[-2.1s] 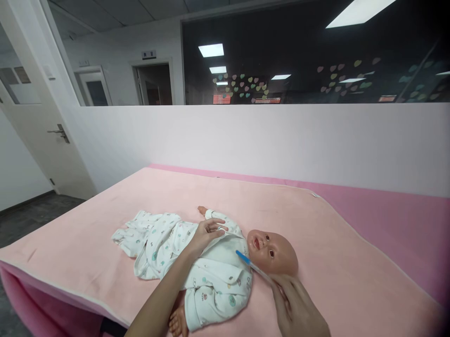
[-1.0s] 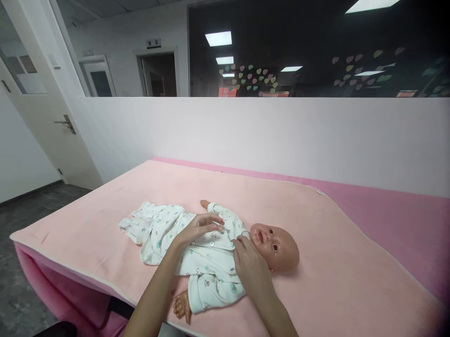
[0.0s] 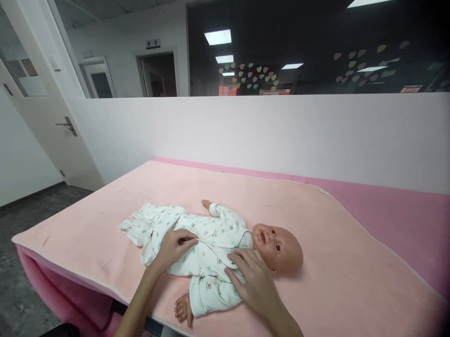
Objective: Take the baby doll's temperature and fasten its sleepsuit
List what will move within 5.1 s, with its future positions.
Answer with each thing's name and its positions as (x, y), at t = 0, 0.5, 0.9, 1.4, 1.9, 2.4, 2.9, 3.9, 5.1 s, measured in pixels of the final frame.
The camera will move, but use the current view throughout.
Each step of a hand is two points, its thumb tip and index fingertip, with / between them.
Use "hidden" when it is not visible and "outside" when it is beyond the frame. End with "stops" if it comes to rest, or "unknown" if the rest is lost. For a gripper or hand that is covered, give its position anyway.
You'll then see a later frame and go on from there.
left hand: (197, 240)/(199, 240) (202, 228)/(208, 218) (231, 211)/(231, 207) (220, 213)/(220, 219) (217, 215)/(215, 212) (216, 216)/(216, 213) (218, 227)/(215, 211) (214, 218)/(215, 213) (214, 217)/(216, 212)
right hand: (234, 265)/(230, 261) (242, 246)/(238, 245) (280, 227)/(277, 225) (290, 224)/(284, 222) (286, 226)/(274, 227) (287, 227)/(273, 227) (297, 224)/(286, 219) (288, 227)/(276, 225) (288, 226)/(278, 223)

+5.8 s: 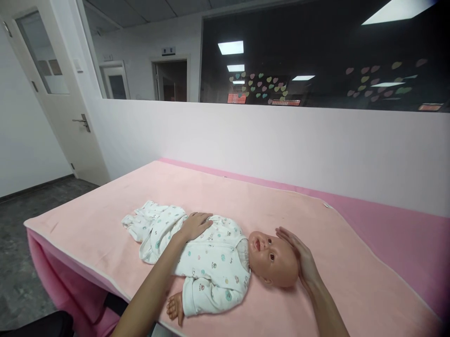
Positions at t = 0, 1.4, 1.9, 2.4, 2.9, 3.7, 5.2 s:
left hand: (213, 221)/(215, 216) (212, 221)/(214, 216) (213, 221)/(214, 216) (222, 248)/(226, 241) (220, 236)/(220, 236) (220, 239)/(221, 237) (199, 239)/(200, 231)
right hand: (288, 235)/(280, 230) (285, 235)/(273, 235) (285, 235)/(277, 231) (298, 235)/(293, 233) (232, 243)/(229, 245) (239, 242)/(235, 245) (241, 256)/(241, 249)

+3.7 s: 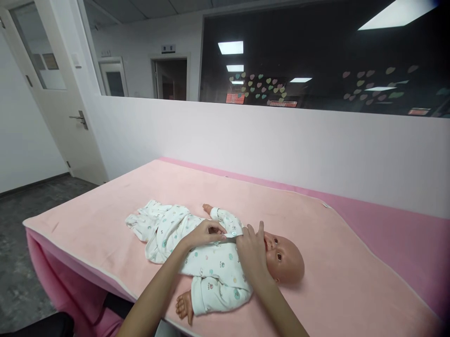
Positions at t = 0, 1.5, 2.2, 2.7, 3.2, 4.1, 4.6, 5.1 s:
thermometer with blue tip: hidden (228, 241) (248, 273) hidden hidden hidden (288, 315) (288, 315)
left hand: (227, 238)/(228, 236) (208, 238)/(209, 230) (217, 223)/(224, 231) (220, 229)/(224, 234) (215, 226)/(220, 232) (239, 241)/(236, 243) (238, 243)/(239, 241) (238, 245)/(240, 244)
right hand: (245, 241)/(241, 245) (251, 256)/(248, 248) (274, 302)/(270, 288) unknown

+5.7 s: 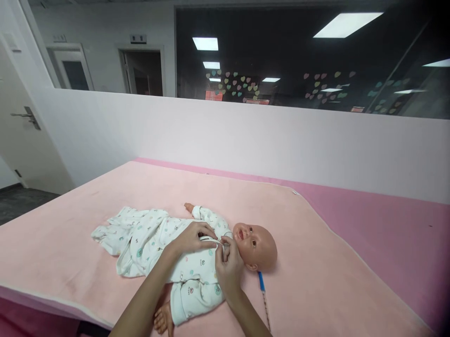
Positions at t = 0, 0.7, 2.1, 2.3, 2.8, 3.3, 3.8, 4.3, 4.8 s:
left hand: (219, 246)/(221, 241) (217, 245)/(216, 237) (216, 244)/(219, 242) (217, 242)/(220, 242) stops

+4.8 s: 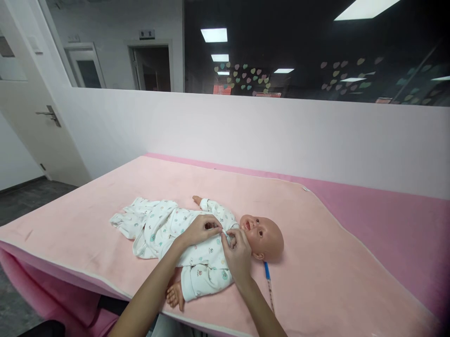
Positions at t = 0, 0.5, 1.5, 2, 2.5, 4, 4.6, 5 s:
left hand: (223, 229)/(224, 231) (212, 220)/(214, 226) (206, 238)/(211, 231) (205, 232)/(211, 228) (206, 234)/(208, 237) (186, 238)/(189, 233) (185, 235)/(188, 234) (182, 233)/(187, 235)
right hand: (224, 233)/(227, 236) (229, 235)/(224, 231) (223, 235)/(222, 235) (223, 235)/(222, 233) (224, 234)/(224, 237) (194, 233)/(196, 232) stops

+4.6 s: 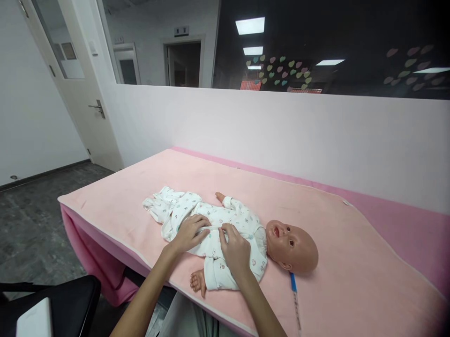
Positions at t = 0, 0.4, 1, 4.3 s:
white patterned sleepsuit: (209, 234) (209, 233) (209, 233) (217, 248)
left hand: (210, 230)/(212, 229) (208, 227)/(212, 230) (208, 228)/(212, 226) (261, 291)/(271, 262)

